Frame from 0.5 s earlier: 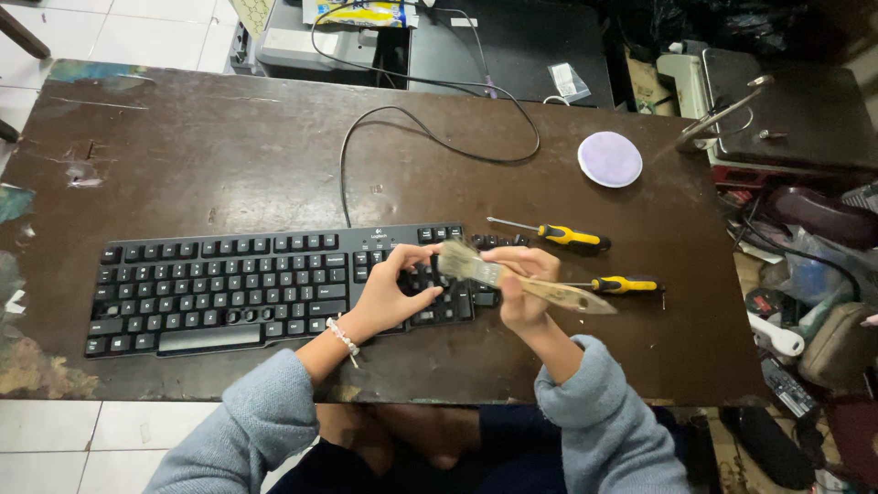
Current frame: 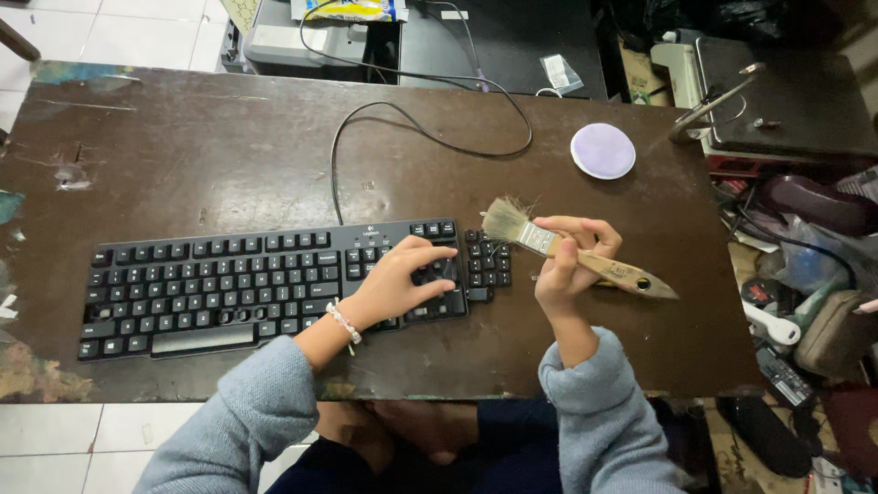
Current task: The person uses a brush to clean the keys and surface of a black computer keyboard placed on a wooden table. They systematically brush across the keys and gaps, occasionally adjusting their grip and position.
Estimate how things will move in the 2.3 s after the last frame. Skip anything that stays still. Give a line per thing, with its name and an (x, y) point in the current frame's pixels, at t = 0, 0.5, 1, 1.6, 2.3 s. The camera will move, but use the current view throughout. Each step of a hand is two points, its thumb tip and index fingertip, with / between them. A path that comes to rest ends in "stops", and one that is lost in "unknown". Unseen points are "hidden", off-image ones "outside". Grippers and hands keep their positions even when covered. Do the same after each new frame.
left hand: (449, 284)/(451, 251) (456, 281)/(452, 264) (449, 279)/(448, 265) (452, 283)/(450, 271) (451, 277)/(448, 262)

